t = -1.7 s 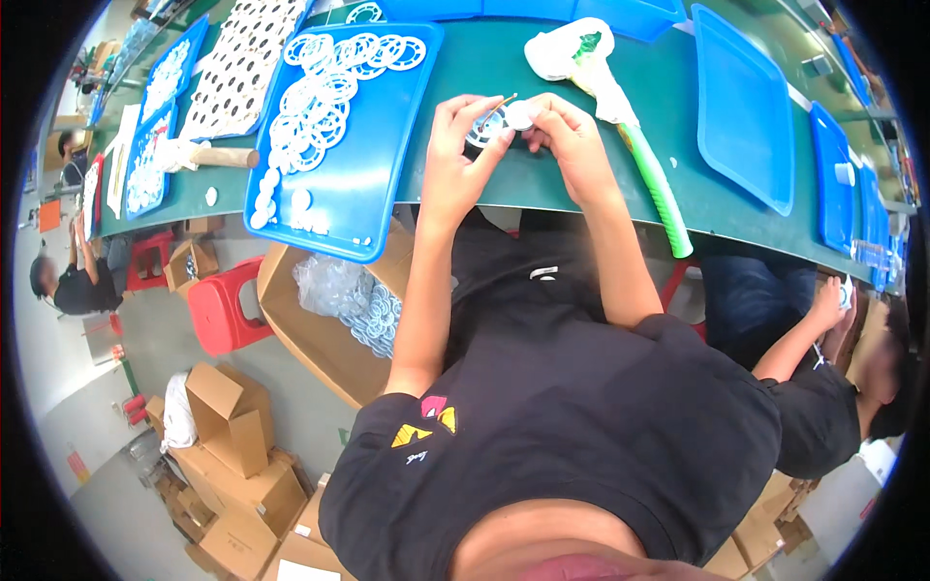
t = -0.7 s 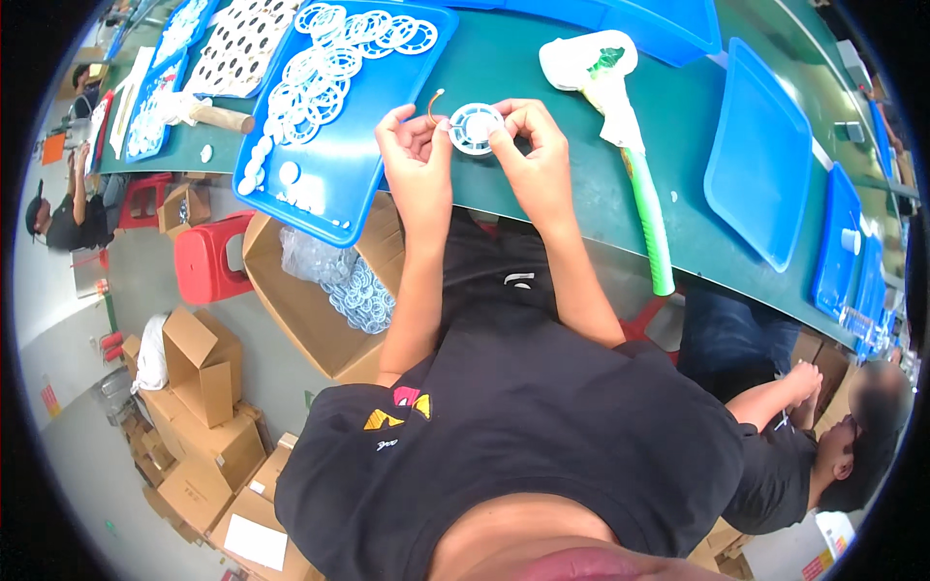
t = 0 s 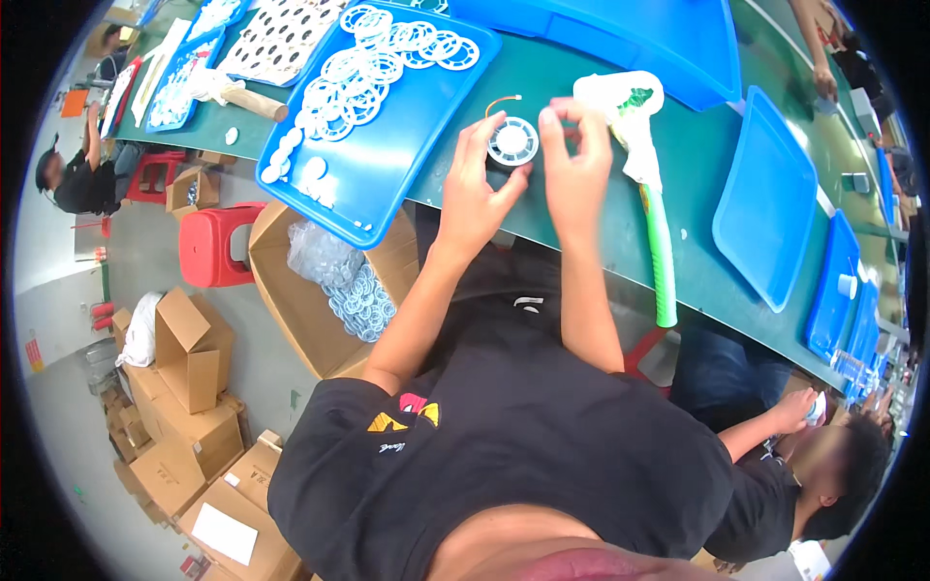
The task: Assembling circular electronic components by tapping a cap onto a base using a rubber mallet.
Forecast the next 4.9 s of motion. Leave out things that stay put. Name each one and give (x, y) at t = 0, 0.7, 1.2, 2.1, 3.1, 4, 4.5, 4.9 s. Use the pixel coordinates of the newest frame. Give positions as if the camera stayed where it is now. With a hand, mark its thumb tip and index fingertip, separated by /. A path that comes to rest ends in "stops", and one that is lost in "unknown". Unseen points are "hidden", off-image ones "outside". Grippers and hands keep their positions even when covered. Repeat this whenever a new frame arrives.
green-handled mallet with white wrapped head: (639, 153) (639, 153) (639, 153) (639, 153) (639, 153) (719, 240) (673, 231) (711, 223)
white cylindrical base with wire: (511, 144) (521, 149) (520, 143) (515, 149) (518, 158) (602, 168) stops
small white round cap: (511, 141) (520, 141) (522, 140) (518, 144) (521, 154) (607, 167) (597, 168) (599, 164)
white spoked plastic ring: hidden (411, 50) (564, 106) (519, 144) (521, 154) (607, 167) (597, 168) (599, 164)
left hand: (526, 168)/(501, 114) (531, 169)/(502, 119) (535, 170)/(496, 115) (530, 171)/(503, 132) (540, 182)/(503, 130) (607, 198)/(606, 138) (599, 194)/(595, 138) (596, 189)/(585, 128)
right hand: (537, 115)/(543, 116) (393, 83)/(402, 69) (539, 123)/(568, 98) (493, 164)/(534, 124) (498, 171)/(536, 130) (732, 254)/(694, 234) (686, 229)/(663, 237) (734, 223)/(683, 230)

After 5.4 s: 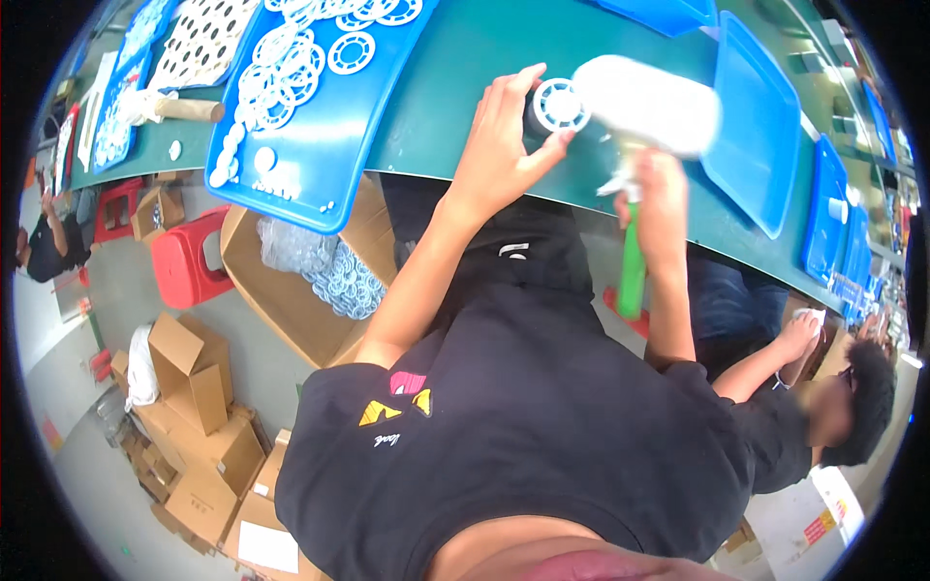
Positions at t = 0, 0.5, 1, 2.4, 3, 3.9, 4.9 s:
green-handled mallet with white wrapped head: (636, 153) (708, 156) (732, 166) (586, 74) stops
white cylindrical base with wire: (557, 109) (553, 103) (548, 108) (544, 109) (715, 119) hidden (779, 169)
small white round cap: (561, 105) (560, 98) (556, 101) (543, 108) hidden hidden hidden
white spoked plastic ring: (561, 105) (561, 97) (556, 100) (542, 108) (731, 122) hidden (788, 173)
left hand: (570, 141)/(539, 67) (565, 126)/(536, 57) (568, 133)/(532, 62) (494, 88)/(500, 64) (530, 108)/(528, 94) (538, 123)/(538, 109) (482, 115)/(478, 112)
right hand: (642, 149)/(625, 163) (744, 155)/(683, 144) (774, 178)/(700, 123) (529, 140)/(549, 79) (722, 123)/(731, 102) (801, 97)/(820, 103) outside

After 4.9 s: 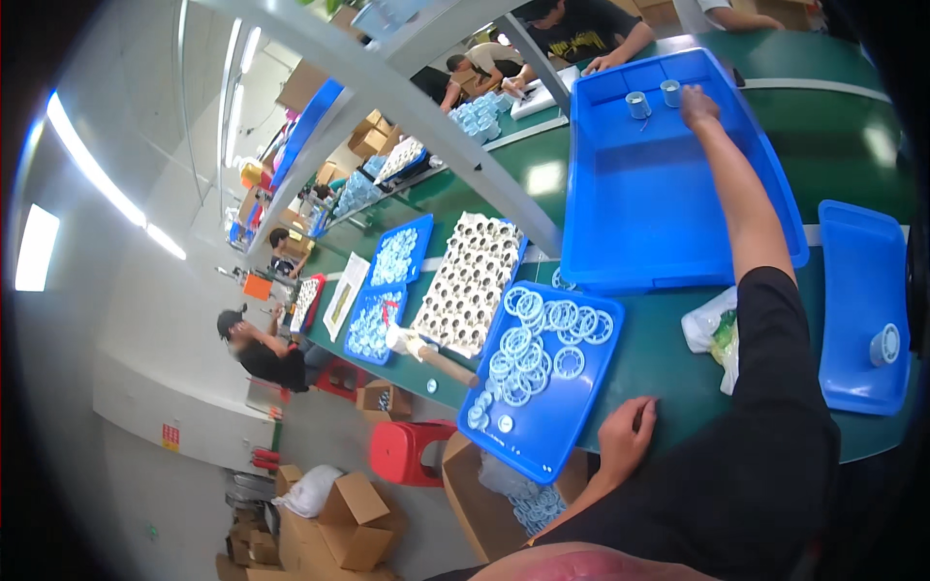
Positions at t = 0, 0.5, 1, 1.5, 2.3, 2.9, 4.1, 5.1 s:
white cylindrical base with wire: (671, 94) (666, 164) (649, 255) (617, 358) (646, 373) (640, 389) (656, 394) (656, 399)
white cylindrical base with wire: (638, 105) (638, 105) (624, 136) (630, 348) (638, 361) (644, 368) (642, 405) (642, 405)
left hand: (656, 406)/(653, 403) (655, 419)/(654, 415) (660, 412)/(655, 412) (640, 386)/(588, 343) (656, 423)/(624, 384) (664, 414)/(623, 374) (666, 413)/(644, 379) (662, 426)/(646, 393)
right hand: (687, 105)/(686, 96) (659, 92)/(651, 83) (631, 140)/(628, 139) (648, 357)/(628, 362) (660, 404)/(659, 384) (643, 379)/(651, 331) (684, 346)/(691, 340) (620, 430)/(614, 420)

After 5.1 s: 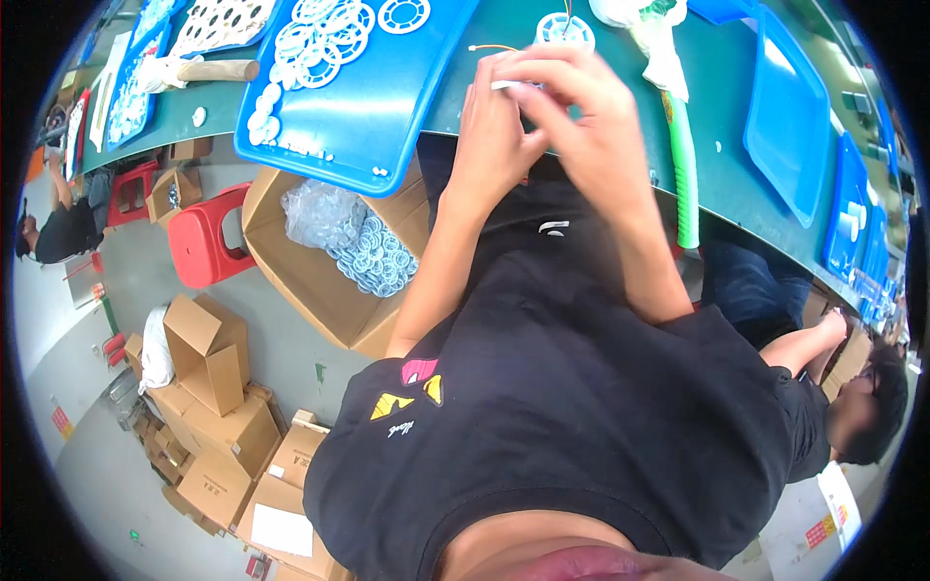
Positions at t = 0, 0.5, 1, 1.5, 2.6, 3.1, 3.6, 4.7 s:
green-handled mallet with white wrapped head: (663, 61) (663, 61) (663, 61) (663, 61) (663, 61) (663, 61) (683, 93) (741, 172)
white cylindrical base with wire: (529, 92) (526, 97) (562, 94) (544, 96) (598, 123) (599, 123) (622, 108) (621, 109)
small white round cap: (506, 86) (541, 85) (566, 86) (547, 91) (603, 118) (603, 120) (627, 103) (627, 107)
white spoked plastic ring: (404, 13) (404, 13) (507, 50) (598, 101) (604, 118) (601, 120) (625, 103) (628, 106)
left hand: (552, 113)/(533, 62) (556, 122)/(518, 67) (585, 119)/(549, 65) (571, 124)/(532, 75) (613, 148)/(588, 91) (620, 150)/(586, 84) (644, 141)/(611, 77) (642, 136)/(612, 67)
right hand: (521, 87)/(511, 71) (511, 36)/(512, 14) outside (583, 117)/(616, 77) (584, 138)/(612, 88) (582, 143)/(608, 94) (648, 56)/(678, 21) (706, 166)/(709, 151)

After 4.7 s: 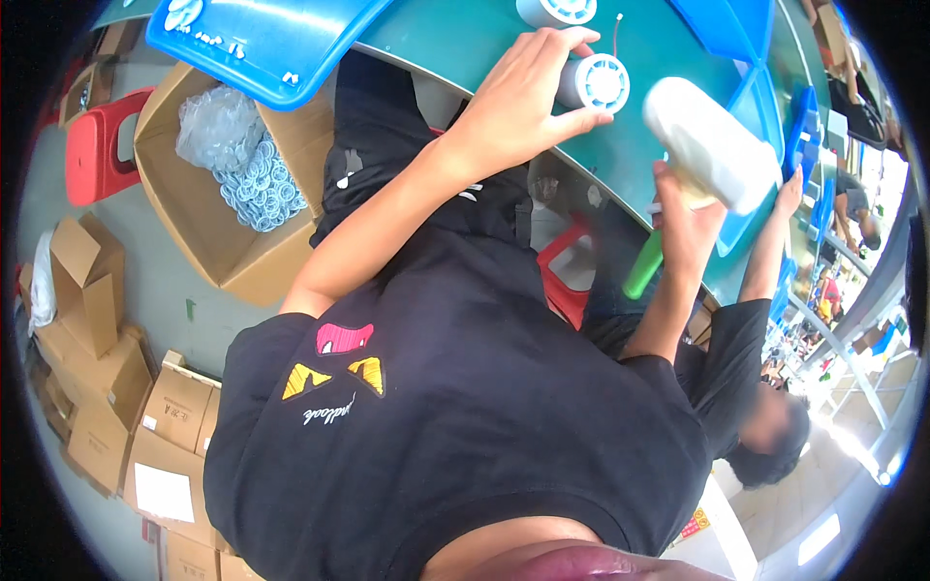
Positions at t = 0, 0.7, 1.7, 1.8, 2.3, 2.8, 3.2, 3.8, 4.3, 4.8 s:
green-handled mallet with white wrapped head: (689, 186) (692, 171) (681, 155) (705, 161) (682, 159) (734, 151) (704, 110) (693, 98) stops
white cylindrical base with wire: (593, 83) (596, 85) (602, 80) (604, 83) (606, 71) (617, 73) (613, 68) (617, 73) (719, 187) (765, 195)
small white round cap: (603, 83) (606, 85) (612, 81) (613, 83) (615, 72) (625, 73) (623, 67) (617, 73) (724, 188) hidden
white spoked plastic ring: (603, 83) (606, 85) (612, 81) (613, 83) (615, 72) (625, 73) (623, 67) (617, 73) (724, 188) hidden
left hand: (602, 116)/(600, 40) (602, 115)/(594, 33) (603, 117)/(599, 40) (606, 120)/(594, 40) (601, 102)/(597, 35) (609, 99)/(605, 42) (566, 74)/(558, 33) (580, 22)/outside (560, 10)/outside (550, 16)/outside
right hand: (652, 167)/(658, 155) (662, 160)/(665, 155) (655, 155)/(653, 160) (677, 158)/(677, 160) (653, 152)/(653, 156) (702, 136)/(700, 134) (675, 97)/(703, 91) (574, 90)/(598, 41) (713, 179)/(743, 183) (572, 75)/(574, 32)

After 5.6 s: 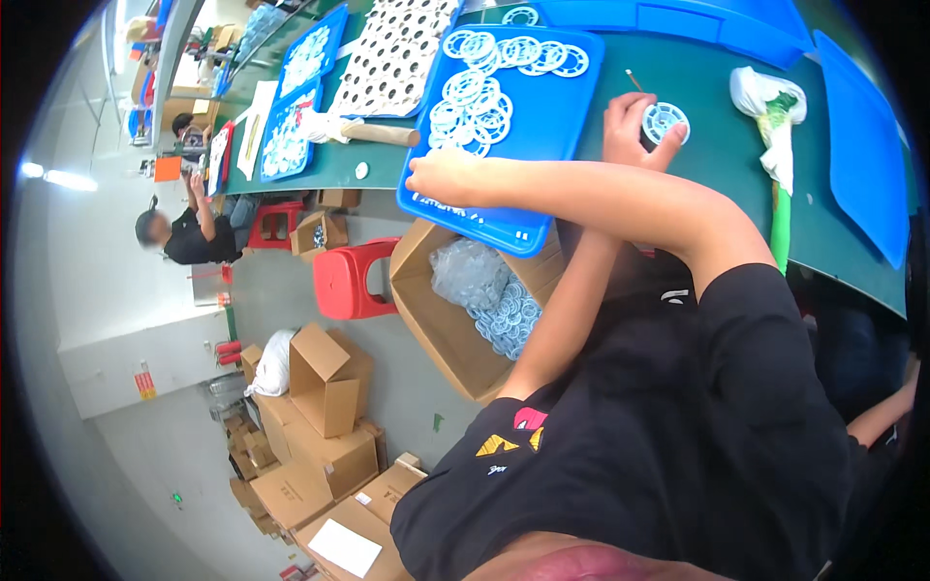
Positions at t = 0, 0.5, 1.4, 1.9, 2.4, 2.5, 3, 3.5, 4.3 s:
small white round cap: hidden (477, 152) (665, 125) (667, 128) (661, 132) (667, 130) (670, 130) (664, 129) (673, 133)
white spoked plastic ring: (570, 61) (570, 61) (570, 61) (570, 61) (541, 57) (549, 55) (668, 75) (663, 127) (673, 133)
left hand: (683, 131)/(654, 103) (687, 163)/(630, 98) (675, 158)/(644, 106) (688, 162)/(653, 102) (671, 152)/(662, 114) (678, 154)/(669, 114) (685, 161)/(671, 111) (680, 166)/(628, 96) (686, 164)/(654, 103)
right hand: (428, 194)/(426, 187) (486, 163)/(486, 151) (674, 123)/(665, 106) (571, 60)/(564, 45) (551, 68)/(550, 62) (546, 66)/(543, 53) (675, 98)/(675, 77) (660, 153)/(661, 100) (671, 159)/(669, 110)

